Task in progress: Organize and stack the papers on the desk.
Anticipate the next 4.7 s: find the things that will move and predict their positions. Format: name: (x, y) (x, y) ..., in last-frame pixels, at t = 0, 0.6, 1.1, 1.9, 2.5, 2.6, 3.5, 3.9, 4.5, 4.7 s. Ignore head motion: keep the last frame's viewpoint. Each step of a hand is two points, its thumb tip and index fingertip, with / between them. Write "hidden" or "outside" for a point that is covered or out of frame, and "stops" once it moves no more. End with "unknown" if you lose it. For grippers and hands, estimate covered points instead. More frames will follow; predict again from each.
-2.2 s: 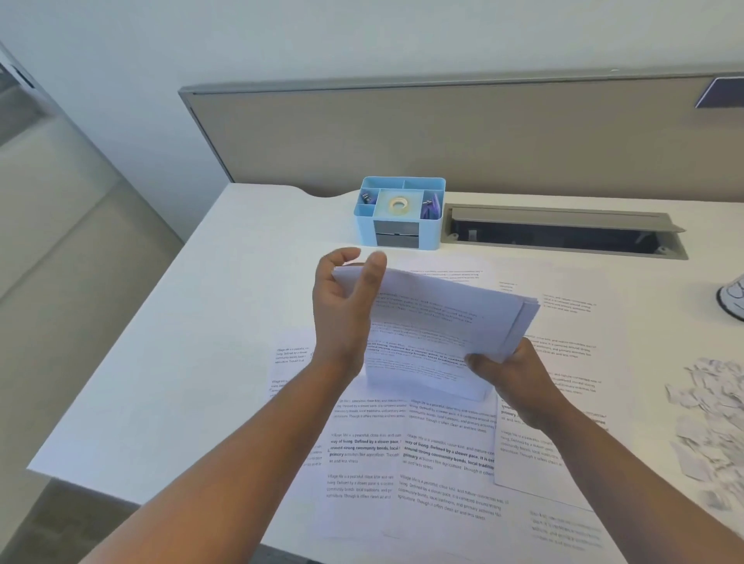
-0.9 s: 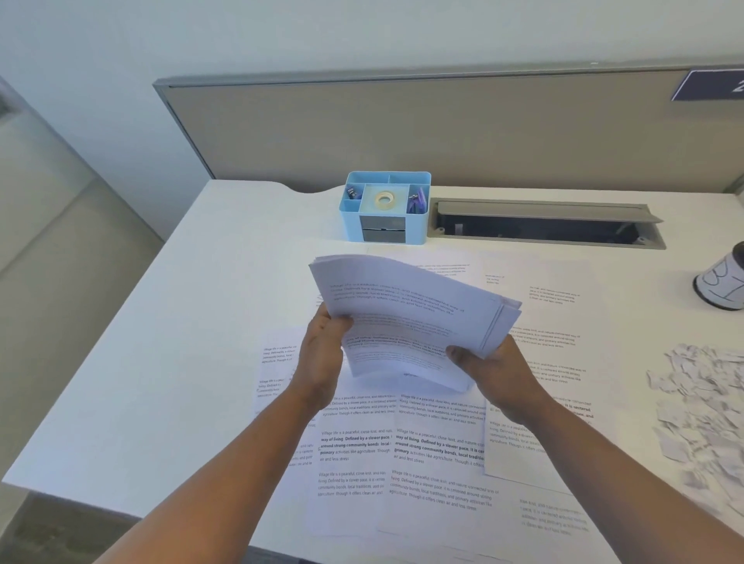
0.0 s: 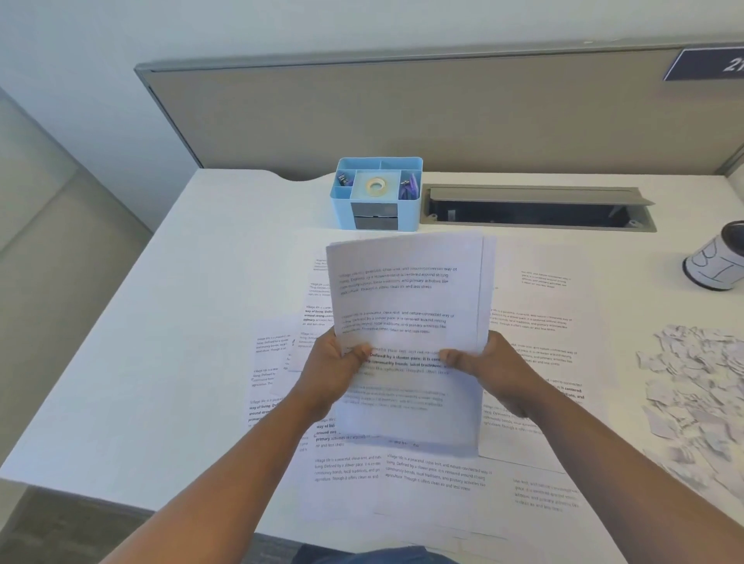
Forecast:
stack of printed papers: (408, 343) (438, 348) (411, 313) (404, 310) (401, 315) (400, 315) (408, 313) (419, 304) (449, 272) (449, 301)
few loose printed sheets: (320, 302) (320, 302) (320, 302) (315, 281) (260, 281) (248, 271) (283, 313) (282, 320) (289, 264) (324, 294)
left hand: (367, 347)/(371, 331) (386, 405)/(382, 389) (312, 329)/(297, 312) (295, 303)/(295, 306) (226, 298)/(233, 283) (220, 285)/(226, 269) (242, 296)/(254, 296) (235, 280)/(248, 290) (241, 258)/(249, 251) (276, 293)/(282, 278)
right hand: (439, 352)/(434, 340) (465, 355)/(462, 343) (434, 315)/(433, 305) (427, 315)/(425, 307) (424, 317)/(422, 310) (423, 319)/(421, 311) (419, 308)/(419, 305) (447, 290)/(446, 289) (475, 268)/(472, 265) (456, 289)/(450, 289)

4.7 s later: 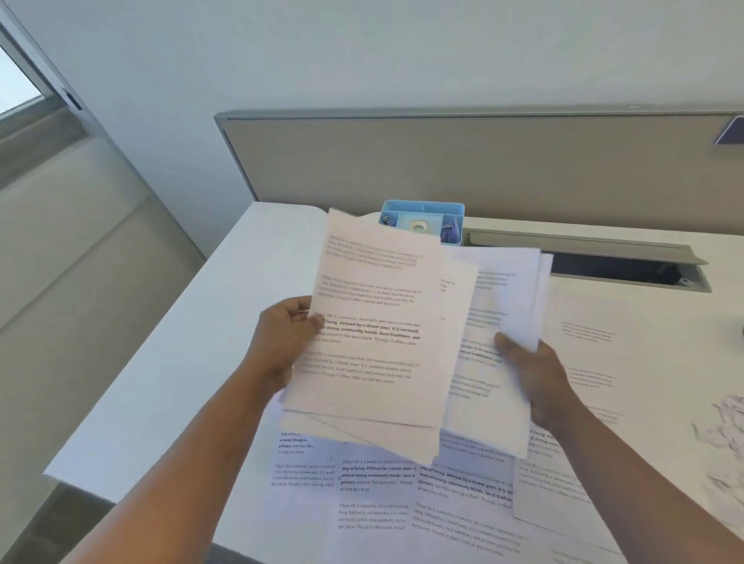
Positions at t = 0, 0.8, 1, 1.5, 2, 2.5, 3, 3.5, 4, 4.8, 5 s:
stack of printed papers: (488, 347) (418, 377) (420, 336) (428, 356) (436, 357) (405, 355) (389, 319) (414, 363) (430, 372) stops
few loose printed sheets: (374, 331) (409, 374) hidden hidden hidden hidden hidden hidden hidden hidden hidden
left hand: (321, 324)/(328, 310) (369, 364)/(374, 345) (367, 349)/(370, 326) (370, 342)/(371, 310) (390, 352)/(389, 331) (363, 358)/(368, 346) (364, 360)/(370, 352) (345, 366)/(343, 352) (327, 351)/(346, 361) (328, 351)/(342, 360) (324, 355)/(327, 365)
right hand: (496, 335)/(490, 335) (455, 368)/(452, 358) (461, 355)/(456, 339) (463, 358)/(463, 337) (463, 373)/(460, 352) (464, 386)/(457, 365) (436, 390)/(434, 364) (482, 381)/(476, 368) (498, 398)/(492, 393) stops

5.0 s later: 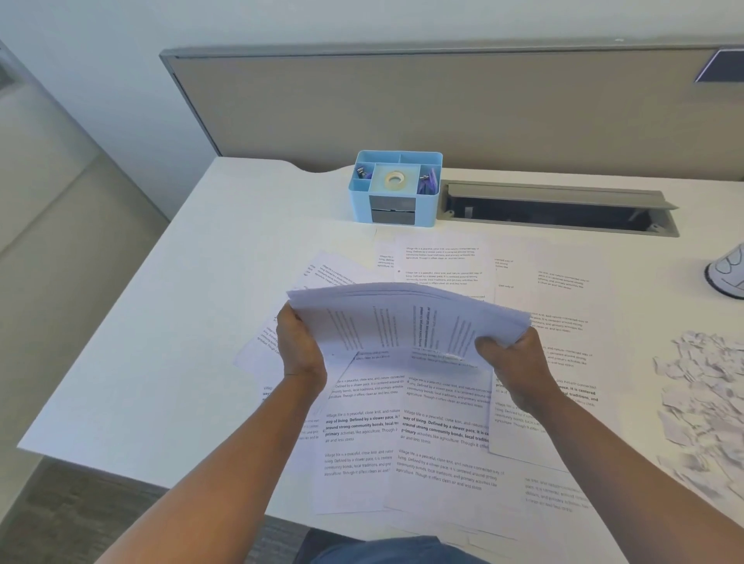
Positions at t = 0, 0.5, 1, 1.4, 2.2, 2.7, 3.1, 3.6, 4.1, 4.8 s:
stack of printed papers: (407, 322) (404, 330) (401, 326) (403, 330) (403, 319) (405, 325) (405, 322) (398, 330) (389, 364) (425, 324)
left hand: (301, 313)/(304, 322) (306, 326)/(311, 334) (301, 324)/(312, 332) (337, 330)/(329, 321) (331, 330)/(329, 315) (336, 336)/(334, 323) (339, 337)/(339, 324) (323, 294)/(332, 286) (340, 300)/(347, 295) (311, 325)/(295, 304)
right hand: (479, 346)/(474, 342) (468, 356)/(463, 339) (465, 357)/(459, 341) (465, 355)/(456, 342) (467, 347)/(459, 333) (464, 351)/(460, 334) (465, 353)/(459, 334) (473, 315)/(463, 302) (419, 334)/(409, 335) (461, 317)/(455, 312)

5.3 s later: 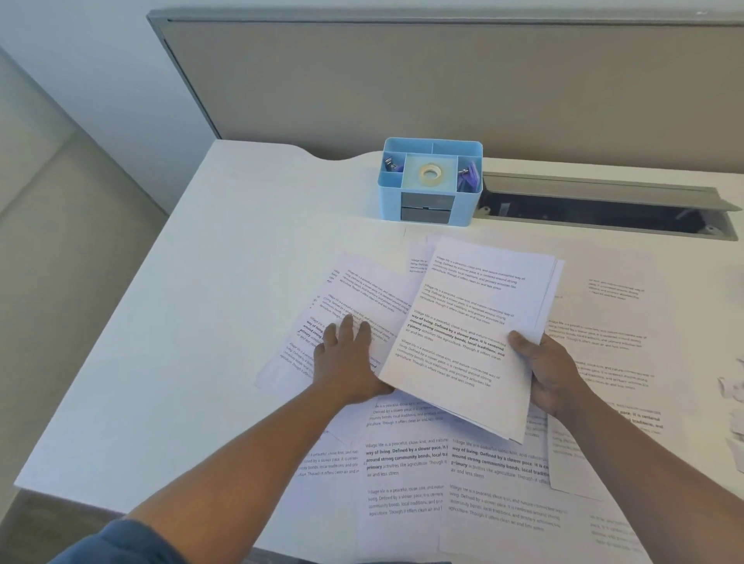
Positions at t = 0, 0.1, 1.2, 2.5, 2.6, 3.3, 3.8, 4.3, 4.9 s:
stack of printed papers: (474, 337) (473, 338) (467, 344) (501, 352) (513, 353) (471, 369) (463, 368) (473, 345) (495, 338)
left hand: (396, 385)/(362, 319) (398, 384)/(361, 318) (330, 324)/(307, 306) (357, 279)/(366, 266) (369, 300)/(374, 286) (384, 344)/(394, 333) (408, 351)/(406, 334) (424, 349)/(425, 325) (432, 294)/(422, 288)
right hand: (508, 339)/(505, 327) (507, 339)/(503, 328) (503, 341)/(497, 334) (507, 339)/(499, 332) (514, 338)/(504, 330) (535, 338)/(509, 335) (506, 368)/(497, 341) (518, 361)/(507, 337) (517, 346)/(523, 316)

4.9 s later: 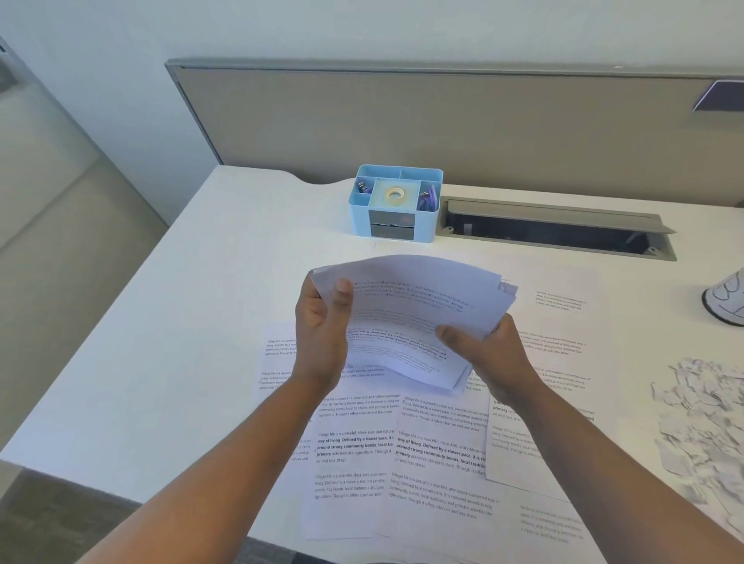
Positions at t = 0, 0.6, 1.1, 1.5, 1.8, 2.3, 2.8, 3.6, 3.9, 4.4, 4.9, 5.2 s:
stack of printed papers: (409, 319) (409, 322) (408, 327) (414, 321) (376, 303) (378, 295) (404, 308) (403, 333) (399, 334) (401, 337) (392, 352) (381, 342)
left hand: (347, 275)/(348, 274) (385, 286)/(327, 254) (361, 325)/(359, 303) (366, 332)/(372, 316) (346, 325)/(343, 312) (358, 329)/(356, 314) (313, 322)/(311, 303) (328, 339)/(332, 316) (326, 340)/(329, 320) (331, 353)/(336, 335) (326, 363)/(322, 347) (309, 351)/(308, 341)
right hand: (436, 331)/(437, 303) (436, 345)/(431, 325) (437, 349)/(438, 328) (445, 345)/(443, 326) (453, 357)/(448, 342) (426, 356)/(425, 336) (469, 337)/(468, 313) (467, 359)/(459, 344) (459, 358)/(453, 343) (457, 362)/(454, 345) (448, 373)/(443, 355) (438, 370)/(434, 352)

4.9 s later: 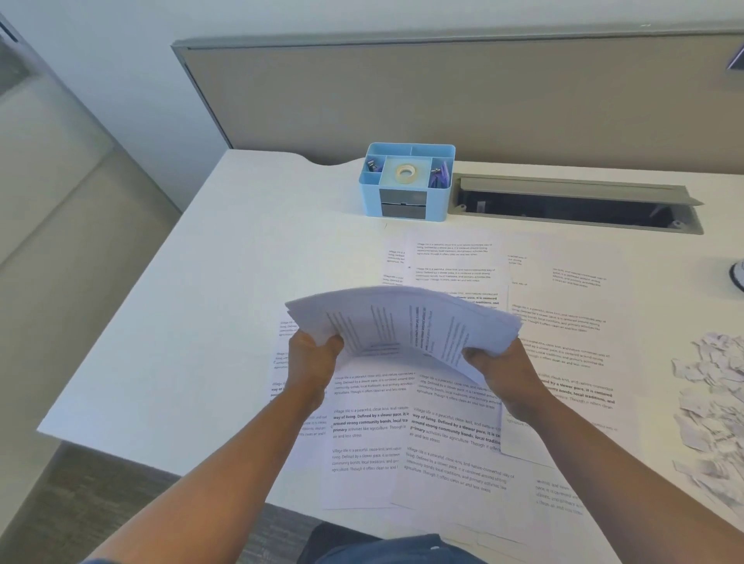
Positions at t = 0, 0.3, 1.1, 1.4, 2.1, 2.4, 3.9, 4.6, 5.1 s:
stack of printed papers: (405, 329) (394, 319) (292, 337) (307, 345) (470, 362) (593, 366) (507, 306) (501, 297) (505, 293)
few loose printed sheets: hidden hidden (436, 275) (436, 275) (436, 275) (436, 275) (437, 296) (434, 277) (436, 255)
left hand: (340, 341)/(336, 325) (323, 328)/(322, 319) (239, 302)/(247, 297) (262, 296)/(269, 296) (395, 276)/(374, 246) (476, 345)/(468, 330) (416, 288)/(413, 292) (430, 274)/(419, 278) (396, 242)/(407, 239)
right hand: (461, 350)/(456, 332) (451, 346)/(447, 328) (368, 356)/(371, 341) (354, 363)/(353, 352) (514, 375)/(507, 363) (636, 393)/(621, 378) (539, 321)/(530, 310) (533, 312)/(523, 303) (533, 311)/(524, 302)

